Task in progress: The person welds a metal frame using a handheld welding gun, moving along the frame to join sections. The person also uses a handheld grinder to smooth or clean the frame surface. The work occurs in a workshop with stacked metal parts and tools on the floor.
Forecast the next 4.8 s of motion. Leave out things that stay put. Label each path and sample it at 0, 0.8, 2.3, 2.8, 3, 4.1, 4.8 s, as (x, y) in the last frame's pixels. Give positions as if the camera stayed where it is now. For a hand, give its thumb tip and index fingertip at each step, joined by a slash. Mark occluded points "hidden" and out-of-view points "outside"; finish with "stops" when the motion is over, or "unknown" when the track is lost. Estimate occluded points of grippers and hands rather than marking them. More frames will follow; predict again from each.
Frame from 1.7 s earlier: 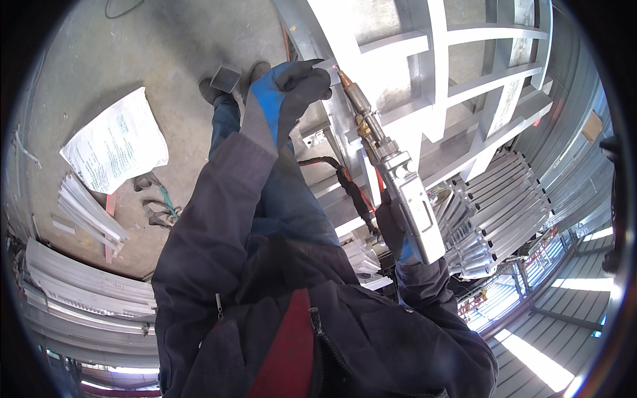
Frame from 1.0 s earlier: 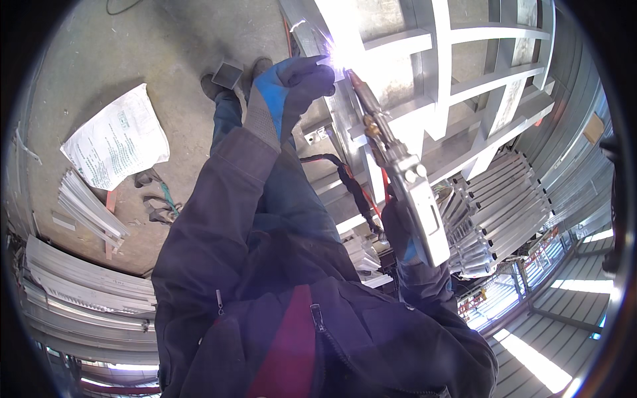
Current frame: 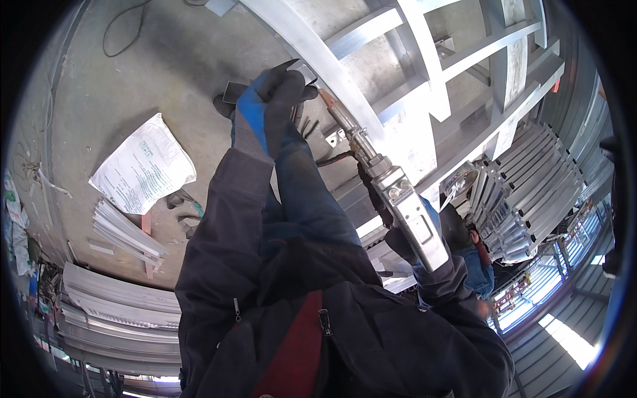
silver handheld welding gun: (397, 191) (402, 175) (408, 169) (408, 169) (406, 169) (406, 201) (417, 191)
left hand: (299, 80)/(300, 70) (301, 78)/(300, 70) (298, 78)/(299, 66) (297, 77)/(298, 64) (296, 77)/(299, 64) (268, 75)/(286, 68) (282, 91)/(286, 74)
right hand: (380, 235)/(389, 199) (388, 223)/(390, 204) (392, 208)/(387, 190) (391, 211)/(389, 189) (393, 207)/(395, 182) (394, 220)/(394, 210) (386, 216)/(388, 200)

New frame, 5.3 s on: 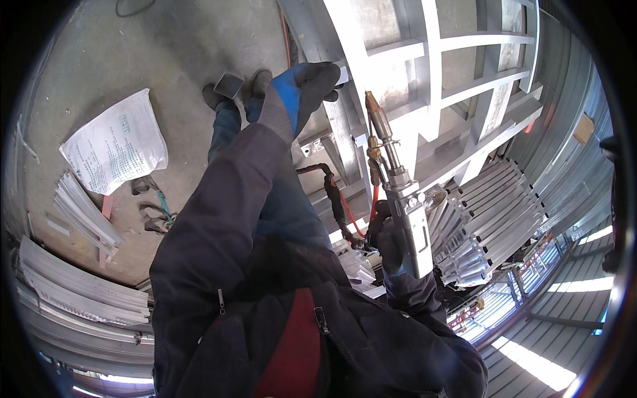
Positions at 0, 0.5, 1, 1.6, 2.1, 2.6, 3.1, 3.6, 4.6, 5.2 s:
silver handheld welding gun: (406, 201) (421, 217) (423, 182) (406, 161) (406, 158) (405, 155) (405, 155) (403, 155) (402, 157) (402, 161)
left hand: (335, 72)/(332, 72) (292, 129)/(297, 125) (291, 116)/(289, 106) (323, 90)/(317, 76) (327, 96)/(321, 78) (331, 98)/(326, 81) (331, 99)/(326, 82) (325, 101)/(326, 79) stops
right hand: (386, 214)/(379, 203) (402, 245)/(397, 226) (416, 208)/(406, 196) (400, 198)/(394, 177) (396, 189)/(396, 173) (390, 193)/(390, 174) (388, 196)/(389, 173) (390, 183)/(391, 180) (389, 188)/(389, 182) (389, 192)/(390, 184)

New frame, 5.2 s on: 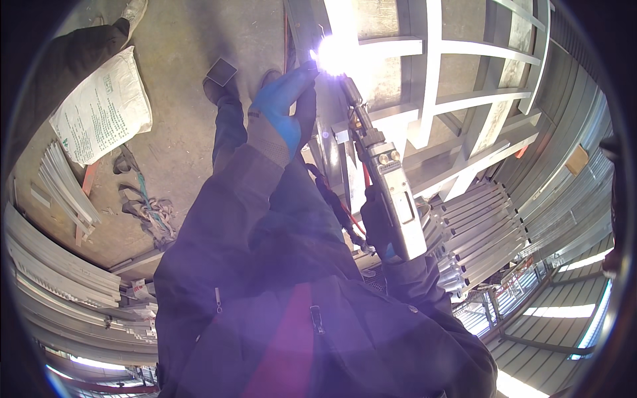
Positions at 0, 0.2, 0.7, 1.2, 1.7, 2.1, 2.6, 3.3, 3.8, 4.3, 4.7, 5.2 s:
silver handheld welding gun: (385, 164) (399, 179) (385, 164) (385, 159) (381, 160) (386, 165) (380, 164) (377, 162) (380, 198) (437, 230) (441, 240) (438, 177)
left hand: (309, 88)/(316, 69) (307, 92)/(313, 69) (308, 91)/(312, 68) (309, 94)/(311, 67) (309, 93)/(314, 70) (309, 93)/(314, 69) (309, 93)/(312, 69) (301, 99)/(304, 78) (286, 113)/(290, 95) (237, 188)/(229, 189) (214, 184)/(216, 160) (195, 196)/(199, 172)
right hand: (368, 196)/(369, 188) (371, 202)/(373, 193) (368, 200)/(369, 188) (366, 195)/(367, 181) (364, 196)/(365, 181) (364, 202)/(364, 186) (368, 197)/(363, 188) (354, 200)/(361, 184) (350, 225)/(362, 205) (396, 245)/(400, 228) (412, 246)/(415, 232) (426, 165)/(436, 161)

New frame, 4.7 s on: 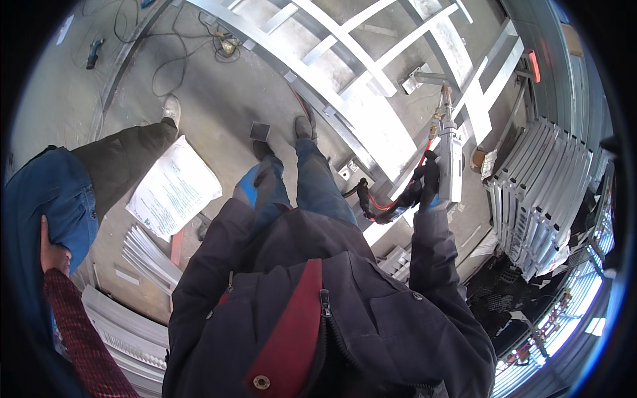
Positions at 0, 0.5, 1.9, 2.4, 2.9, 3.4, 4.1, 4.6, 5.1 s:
silver handheld welding gun: (450, 144) (439, 114) (424, 114) stops
left hand: (271, 179)/(269, 167) (261, 193)/(260, 178) (280, 193)/(275, 185) (278, 202)/(272, 190) (280, 197)/(267, 184) (277, 197)/(267, 202) (277, 194)/(267, 184) stops
right hand: (427, 160)/(427, 152) (420, 110)/(431, 105) (407, 112)/(408, 117) (408, 112)/(410, 117) (407, 112)/(410, 118) (407, 112)/(409, 115) stops

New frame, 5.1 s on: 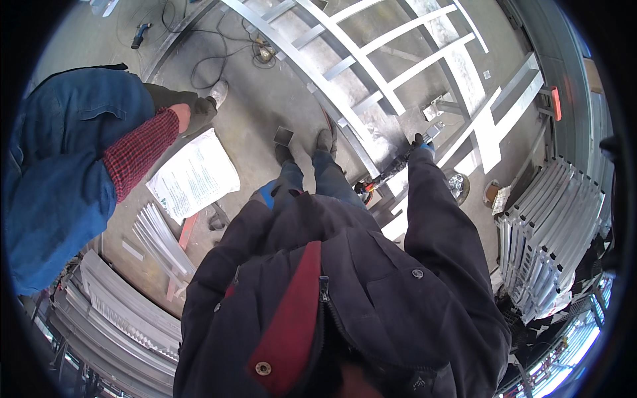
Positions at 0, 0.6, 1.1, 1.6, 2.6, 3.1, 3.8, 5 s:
silver handheld welding gun: (432, 133) (433, 135) (432, 135) (444, 142) (312, 18) (303, 43) (297, 25) (270, 46)
left hand: (286, 189)/(282, 181) (285, 189)/(280, 182) (279, 190)/(274, 182) (267, 183)/(263, 174) (308, 278)/(336, 263) (368, 267)/(377, 277) (345, 135)/(351, 133) (377, 165)/(398, 158)
right hand: (416, 134)/(422, 134) (416, 133)/(419, 138) (419, 127)/(417, 136) (429, 141)/(427, 144) (321, 83)/(286, 69) (306, 48)/(303, 70) (296, 13)/(318, 36) (286, 47)/(269, 43)

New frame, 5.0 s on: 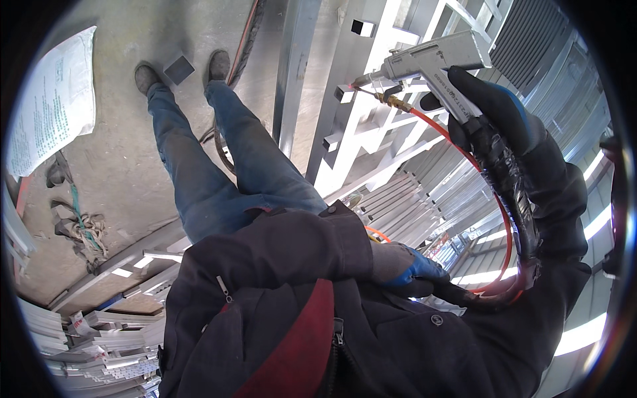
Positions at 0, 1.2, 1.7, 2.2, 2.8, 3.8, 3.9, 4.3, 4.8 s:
silver handheld welding gun: (434, 66) (434, 66) (433, 66) (431, 65) (434, 67) (443, 75) (443, 75) (442, 75) (436, 73)
left hand: (425, 290)/(436, 287) (342, 128)/(344, 112) (448, 302)/(468, 273) (455, 306)/(482, 273) (454, 308)/(481, 276) (350, 139)/(345, 116) (349, 133)/(344, 110) (350, 143)/(348, 117) (351, 145)/(351, 117)
right hand: (468, 136)/(445, 70) (464, 123)/(435, 74) (460, 118)/(433, 70) (460, 122)/(432, 75) (456, 117)/(434, 83) (466, 86)/(439, 118) (467, 98)/(440, 111) (465, 99)/(440, 108) (458, 88)/(437, 115)

